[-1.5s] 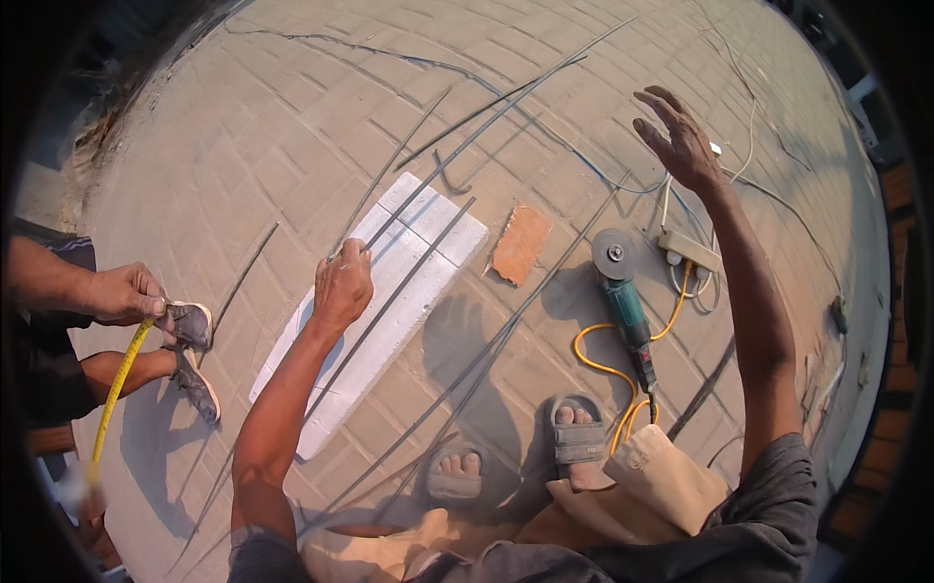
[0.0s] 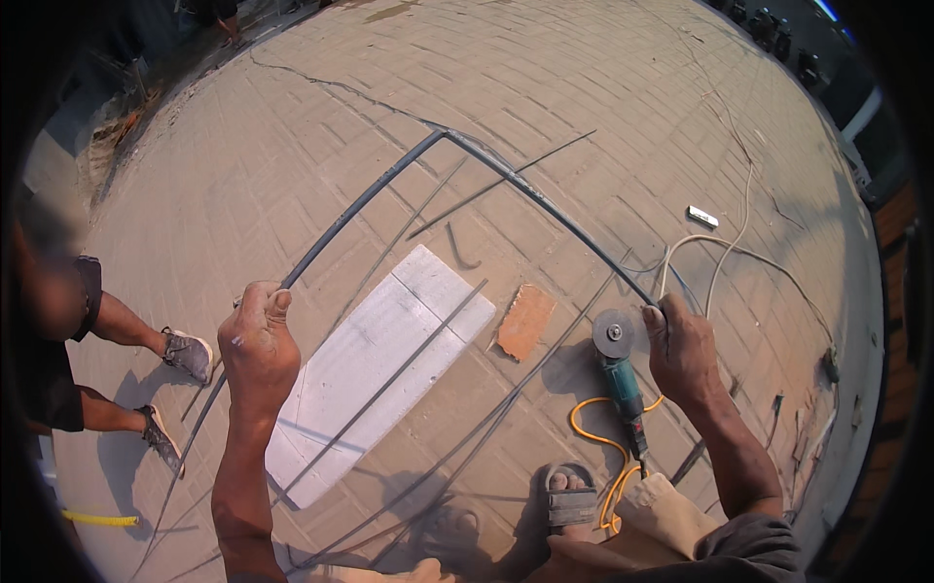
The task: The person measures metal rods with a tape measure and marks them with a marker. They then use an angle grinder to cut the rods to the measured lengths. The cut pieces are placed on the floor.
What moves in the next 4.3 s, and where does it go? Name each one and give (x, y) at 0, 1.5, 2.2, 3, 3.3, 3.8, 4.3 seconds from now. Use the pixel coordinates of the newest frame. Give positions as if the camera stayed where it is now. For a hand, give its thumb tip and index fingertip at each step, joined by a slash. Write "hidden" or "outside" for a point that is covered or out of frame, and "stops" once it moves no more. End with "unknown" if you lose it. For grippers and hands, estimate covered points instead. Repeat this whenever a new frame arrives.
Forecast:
long U-bent metal rod: (441, 133) (341, 390) (325, 405) (377, 354) (334, 367) (352, 392) (424, 335)
left hand: (282, 293)/(278, 298) (374, 452)/(371, 449) (220, 521)/(234, 505) (211, 492)/(226, 483) (211, 479)/(226, 470) (314, 406)/(337, 395) (264, 475)/(240, 460)
right hand: (646, 313)/(662, 326) (447, 222)/(440, 213) (331, 398)/(334, 370) (321, 403)/(301, 385) (410, 508)/(389, 494) (365, 359)/(372, 347) (523, 235)/(518, 238)

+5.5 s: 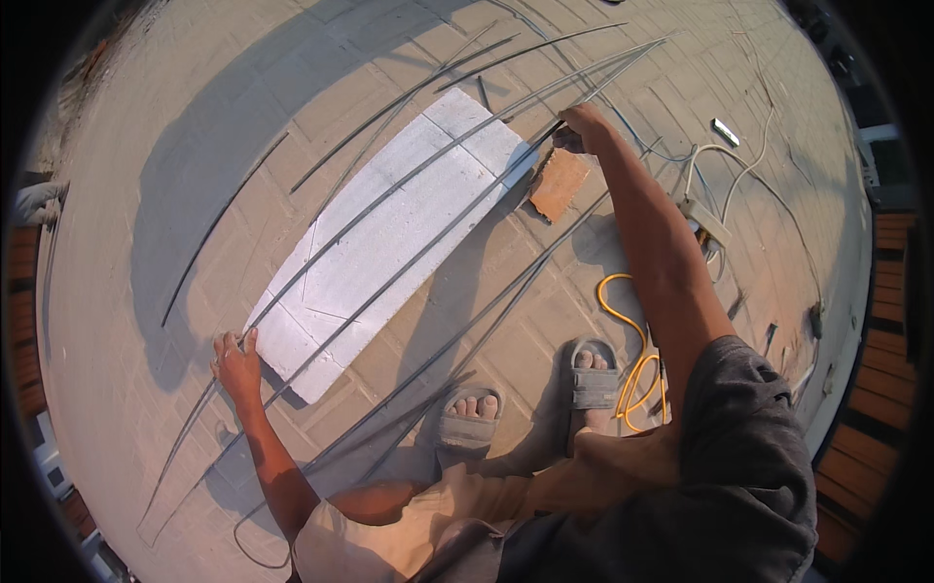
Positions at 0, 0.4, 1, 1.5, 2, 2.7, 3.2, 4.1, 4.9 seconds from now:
long U-bent metal rod: (358, 222) (372, 205) (313, 259) (313, 259) (313, 259) (313, 259) (313, 259) (352, 231) (339, 235)
yellow tape measure: (403, 245) (403, 245) (403, 245) (403, 245) (403, 245) (335, 247) (393, 259) (482, 159) (480, 158)
left hand: (253, 334)/(236, 337) (256, 361)/(238, 360) (260, 409)/(244, 409) (268, 386)/(257, 380) (238, 383)/(236, 382) (198, 412)/(197, 393) (248, 419)/(264, 407) (246, 416)/(250, 404) (250, 415)/(255, 398)
right hand: (562, 116)/(555, 127) (574, 189)/(572, 178) (521, 202)/(527, 210) (515, 238)/(517, 234) (494, 232)/(495, 223) (512, 213)/(507, 206) (510, 201)/(506, 196) (296, 284)/(305, 281) (294, 282)/(299, 277)

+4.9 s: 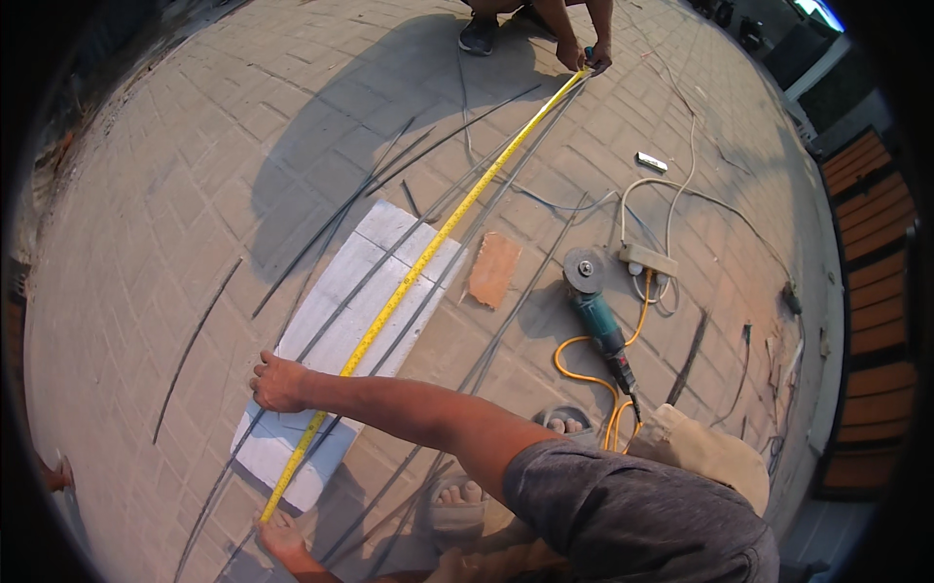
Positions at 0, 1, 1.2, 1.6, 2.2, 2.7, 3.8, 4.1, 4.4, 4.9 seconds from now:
long U-bent metal rod: (306, 351) (336, 316) (324, 321) (291, 363) (295, 353) (322, 326) (318, 333) (320, 332) (321, 330) (313, 337)
yellow tape measure: (426, 257) (448, 280) (433, 250) (420, 240) (440, 230) (461, 196) (452, 206) (453, 207) (459, 204) (408, 228)
left hand: (251, 522)/(253, 506) (331, 428)/(342, 416) (334, 375)/(346, 362) (330, 363)/(344, 352) (316, 388)/(301, 375) (328, 384)/(319, 375) (339, 379)/(328, 362) (338, 379)/(329, 362) (333, 378)/(328, 363) (335, 367)/(322, 353)
right hand: (271, 399)/(276, 394) (391, 248)/(392, 252) (407, 210)/(411, 212) (391, 309)/(378, 301) (399, 304)/(398, 298) (380, 316)/(387, 313) (396, 315)/(397, 309) (398, 319)/(398, 312) (400, 318)/(396, 311) (385, 288)/(379, 286)

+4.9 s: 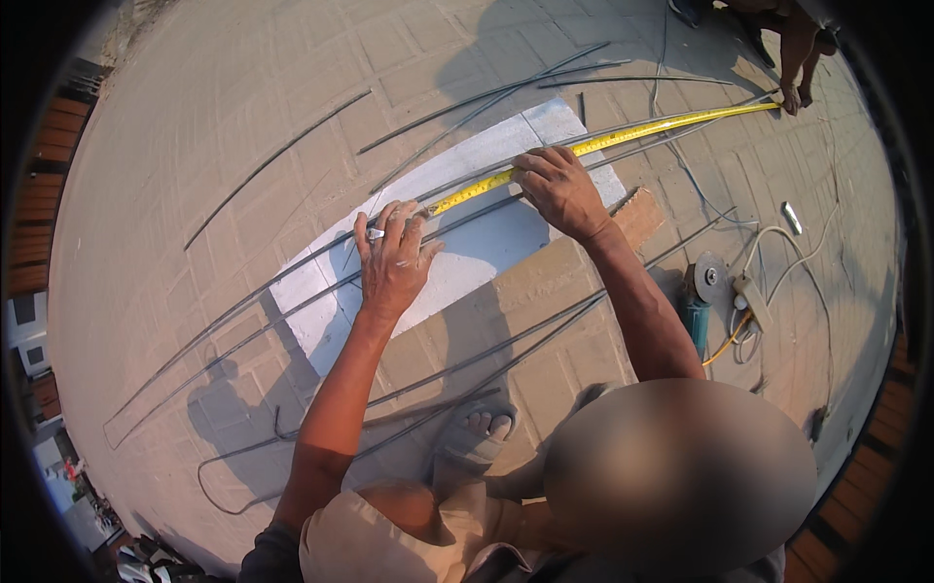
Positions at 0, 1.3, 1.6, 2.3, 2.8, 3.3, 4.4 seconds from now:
yellow tape measure: (613, 138) (660, 125) (606, 180) (706, 193) (706, 193) hidden hidden
left hand: (431, 239)/(425, 219) (408, 207)/(402, 199) (413, 202)/(406, 197) (409, 199)/(403, 194) (415, 199)/(407, 194) stops
right hand: (527, 184)/(522, 178) (509, 177)/(511, 173) (545, 226)/(542, 218) (599, 300)/(597, 285) (673, 350)/(688, 338) (687, 352)/(703, 341) (570, 192)/(577, 188)

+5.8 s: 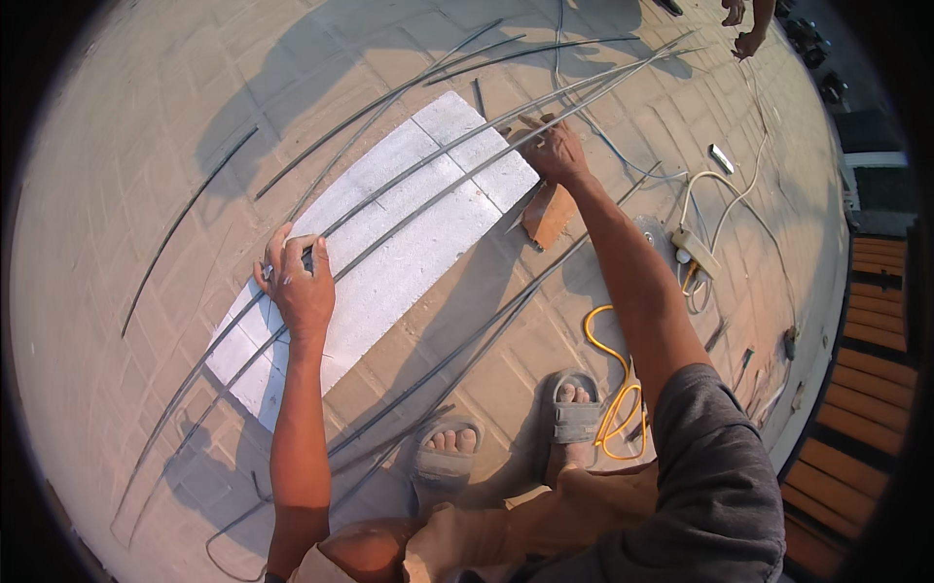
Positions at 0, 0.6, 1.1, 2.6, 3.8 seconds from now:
long U-bent metal rod: (330, 230) (282, 317) (281, 316) (326, 230) (329, 227)
left hand: (319, 247)/(311, 243) (325, 230)/(300, 216) (320, 232)/(297, 219) (322, 242)/(312, 228) (327, 232)/(321, 227)
right hand: (525, 145)/(526, 118) (449, 376)/(449, 369) (421, 369)/(420, 367) (340, 234)/(345, 229) (387, 285)/(391, 279)

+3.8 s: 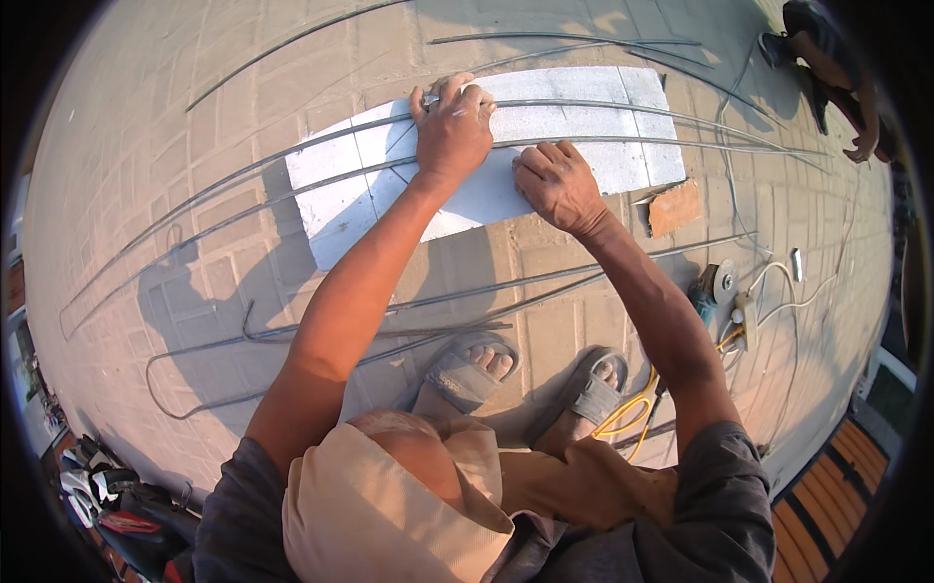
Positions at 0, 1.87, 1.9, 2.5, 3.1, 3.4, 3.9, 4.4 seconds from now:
long U-bent metal rod: (496, 103) (497, 115) (497, 115) (497, 115) (497, 115) (497, 115) (497, 115) (427, 113)
teal angle grinder: (703, 310) (507, 163) (504, 165) (449, 194) (453, 191) (444, 179) (447, 166) (472, 151)
left hand: (492, 107)/(488, 99) (544, 130)/(531, 131) (539, 130)/(525, 130) (462, 145)/(455, 153) (468, 150)/(453, 154) (476, 160)/(448, 157) (466, 159)/(443, 156) (405, 116)/(394, 93)
right hand: (525, 182)/(531, 179) (567, 252)/(510, 235) (563, 251)/(505, 237) (499, 256)/(455, 256) (495, 257)/(456, 254) (459, 257)/(464, 204) (423, 219)/(458, 183) (450, 193)/(471, 169)

